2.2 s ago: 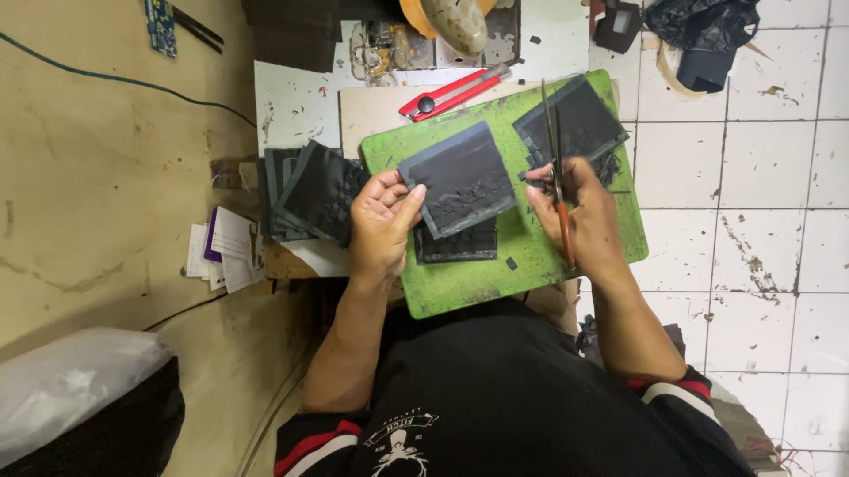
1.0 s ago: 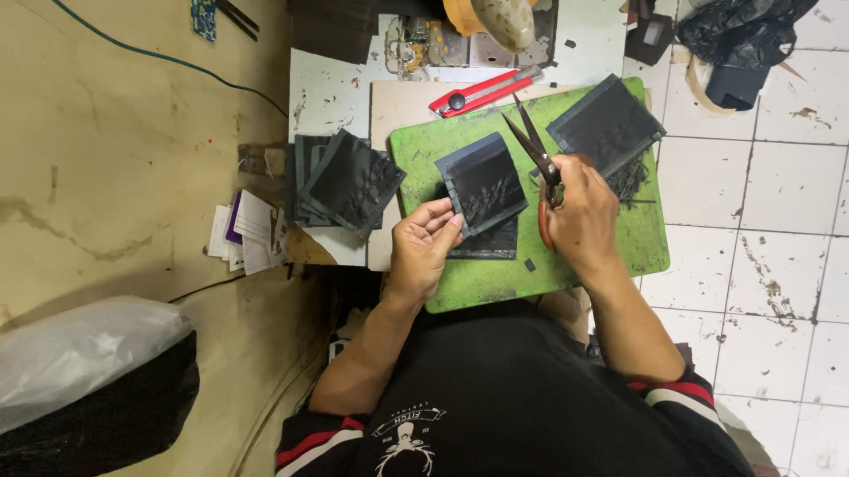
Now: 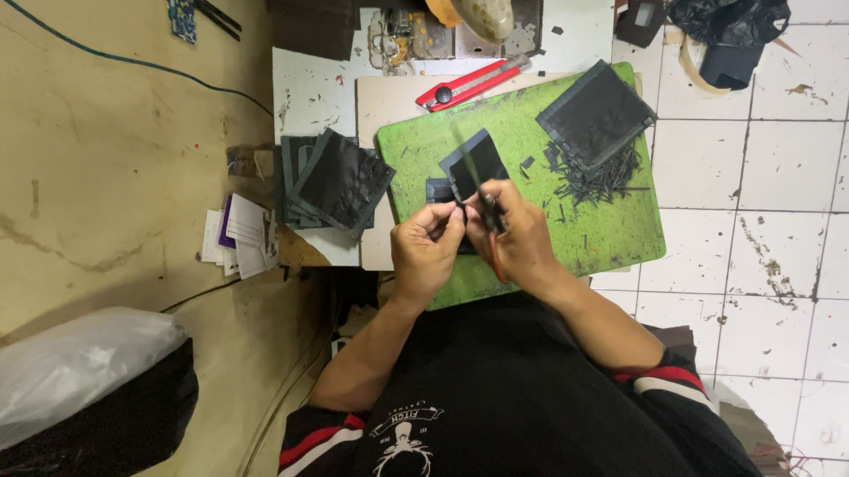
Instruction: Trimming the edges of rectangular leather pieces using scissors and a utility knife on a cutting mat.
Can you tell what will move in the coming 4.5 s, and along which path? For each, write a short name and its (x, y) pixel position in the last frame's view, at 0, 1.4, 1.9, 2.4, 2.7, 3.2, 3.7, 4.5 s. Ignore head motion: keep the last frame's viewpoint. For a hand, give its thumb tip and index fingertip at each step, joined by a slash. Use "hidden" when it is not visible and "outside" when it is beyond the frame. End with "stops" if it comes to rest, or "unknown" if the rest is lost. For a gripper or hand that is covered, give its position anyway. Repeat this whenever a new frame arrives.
scissors with copper-colored handles: (486, 205) (516, 200) (521, 191) (553, 179) (548, 168) (545, 190) stops
black rectangular leather piece: (475, 170) (491, 170) (495, 168) (431, 175) (481, 213) (484, 219) (394, 221) (420, 217)
black rectangular leather piece: (448, 201) (448, 201) (448, 201) (448, 201) (454, 210) (461, 219) (465, 226) (539, 143)
left hand: (458, 214)/(460, 202) (474, 204)/(476, 194) (466, 211)/(475, 201) (413, 216)/(417, 197) (462, 227)/(454, 201) (482, 234)/(463, 186) (359, 219)/(346, 204) (388, 209)/(380, 197)
right hand: (471, 211)/(475, 204) (484, 207)/(498, 192) (481, 201)/(504, 184) (545, 198)/(555, 163) (547, 193)/(554, 160) (526, 204)/(523, 181) (472, 244)/(471, 180) (530, 117)/(535, 90)

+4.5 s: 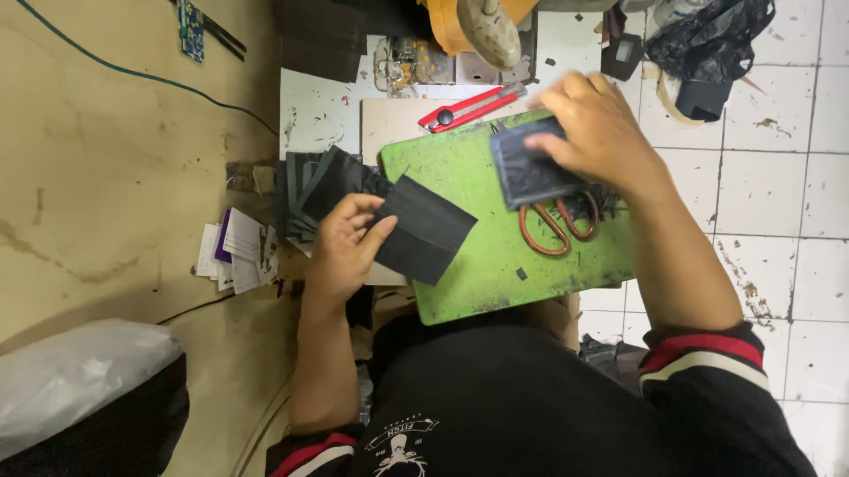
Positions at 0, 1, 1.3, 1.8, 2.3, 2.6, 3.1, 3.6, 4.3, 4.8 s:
red utility knife: (471, 107) (458, 158) (454, 206) (474, 230) (489, 243) (511, 274) (505, 261) (502, 261) (508, 270) (504, 259)
black rectangular leather piece: (423, 229) (438, 209) stops
left hand: (393, 221)/(386, 209) (473, 224)/(468, 188) (441, 201)/(456, 194) (473, 227)/(484, 212) (511, 272)/(508, 235) (516, 286)/(518, 248) (472, 263)/(462, 237) stops
right hand: (529, 137)/(533, 113) (462, 179)/(483, 165) (480, 241)/(464, 217) (492, 245)/(472, 252) (512, 245)/(492, 274) (528, 279)/(507, 301) (514, 286)/(501, 247) (518, 285)/(497, 256) (525, 294)/(494, 257) (518, 283)/(491, 248)

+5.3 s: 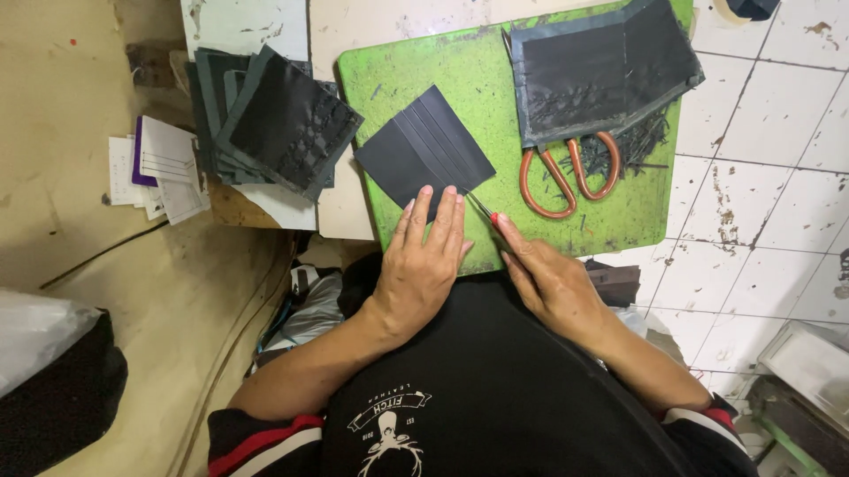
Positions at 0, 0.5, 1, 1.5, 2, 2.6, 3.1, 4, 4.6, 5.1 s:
red utility knife: (499, 223) (495, 224) (497, 229) (508, 219) (502, 217) (525, 224) (517, 216) (544, 231) (516, 212) (520, 188)
left hand: (472, 236)/(460, 201) (472, 237)/(460, 200) (474, 236)/(461, 199) (478, 236)/(467, 197) (478, 234)/(468, 196) (481, 238)/(474, 196) (480, 236)/(476, 192) (492, 243)/(483, 198) (526, 254)/(502, 259) (519, 264)/(511, 248)
right hand: (499, 257)/(485, 214) (505, 268)/(487, 226) (513, 279)/(496, 228) (507, 255)/(493, 213) (510, 262)/(493, 219) (519, 259)/(510, 215) (514, 251)/(501, 206) (547, 256)/(537, 201) (547, 225)/(499, 190) (531, 184)/(484, 165)

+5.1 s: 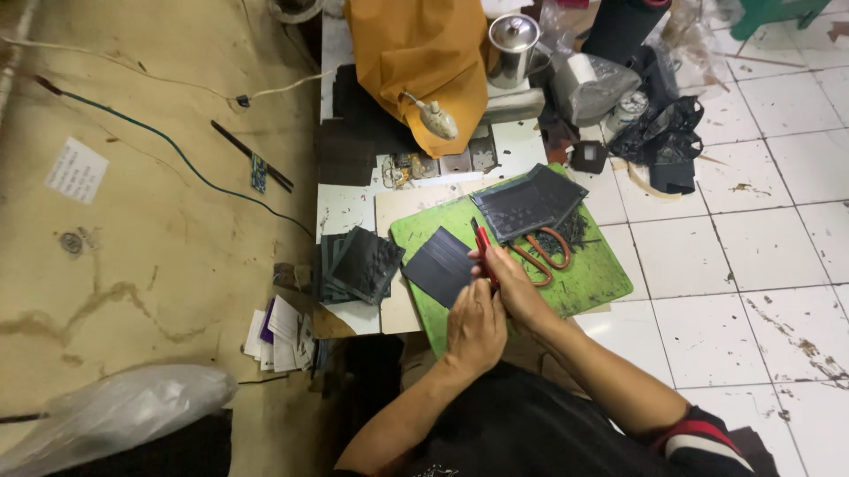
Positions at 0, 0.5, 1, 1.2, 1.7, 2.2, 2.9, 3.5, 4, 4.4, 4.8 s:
scissors with copper-colored handles: (528, 244) (528, 244) (528, 244) (528, 244) (518, 244) (505, 250) (505, 222) (460, 235) (461, 248) (474, 234) (469, 233)
red utility knife: (484, 249) (423, 182) (461, 163) (475, 158) stops
black rectangular leather piece: (443, 266) (443, 266) (443, 266) (443, 266) (442, 259) (449, 248) (468, 246) (457, 232) stops
left hand: (499, 293)/(495, 290) (471, 273)/(449, 247) (472, 282)/(438, 246) (468, 287)/(442, 257) (470, 294)/(463, 285) (418, 276)/(420, 274) (446, 284)/(442, 272) (455, 282)/(455, 270) (454, 273)/(457, 268) stops
right hand: (490, 247)/(468, 252) (421, 197)/(429, 185) (463, 175)/(471, 155) (478, 189)/(477, 170) (537, 272)/(533, 244) (531, 291)/(520, 251) (495, 252)/(503, 228) (448, 269)/(462, 242) (461, 270)/(465, 255) (465, 260)/(470, 245) (456, 260)/(468, 243)

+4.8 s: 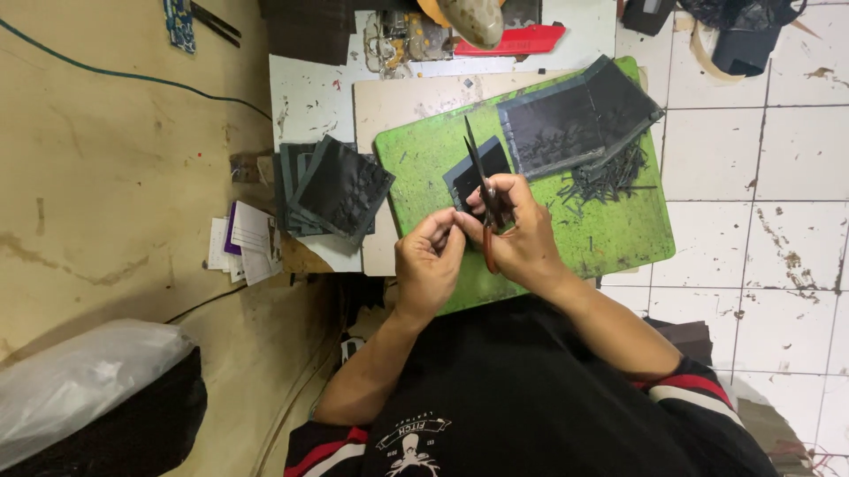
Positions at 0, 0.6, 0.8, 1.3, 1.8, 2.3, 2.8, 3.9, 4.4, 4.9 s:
left hand: (458, 227)/(463, 210) (457, 220)/(466, 210) (453, 220)/(465, 209) (454, 221)/(458, 213) (457, 213)/(460, 201) (461, 216)/(466, 204) (454, 209)/(459, 204) (457, 208)/(460, 196) (450, 203)/(458, 199) (451, 191)/(459, 191)
right hand: (462, 216)/(481, 193) (466, 211)/(483, 193) (465, 213)/(481, 197) (473, 212)/(480, 200) (473, 208)/(483, 188) (468, 209)/(482, 194) (470, 204)/(477, 188) (468, 200)/(480, 192) (466, 196)/(476, 186) (466, 193)/(478, 176)

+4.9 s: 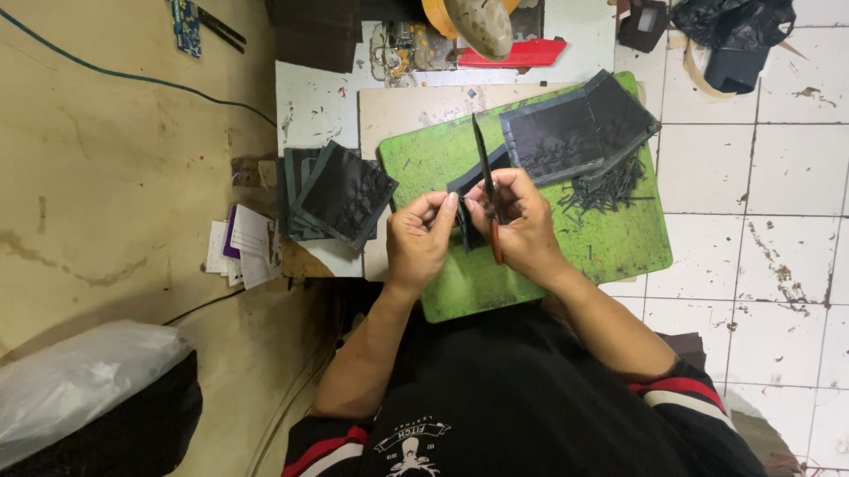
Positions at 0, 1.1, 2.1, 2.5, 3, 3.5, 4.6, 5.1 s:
scissors with copper-colored handles: (490, 195) (491, 281) (495, 277) stops
black rectangular leather piece: (476, 183) (487, 177) (485, 179) (480, 186) (475, 192) (486, 182) (495, 181) (495, 184)
left hand: (454, 199)/(462, 199) (424, 187)/(432, 187) (428, 183)/(436, 187) (432, 186)/(439, 187) (430, 188)/(435, 187) (433, 188)/(441, 190) stops
right hand: (469, 201)/(481, 184) (518, 274)/(474, 296) (527, 261)/(478, 290) (527, 263)/(480, 291) (526, 264)/(479, 292) (521, 259)/(475, 284) (514, 266)/(486, 288) (514, 269)/(485, 294)

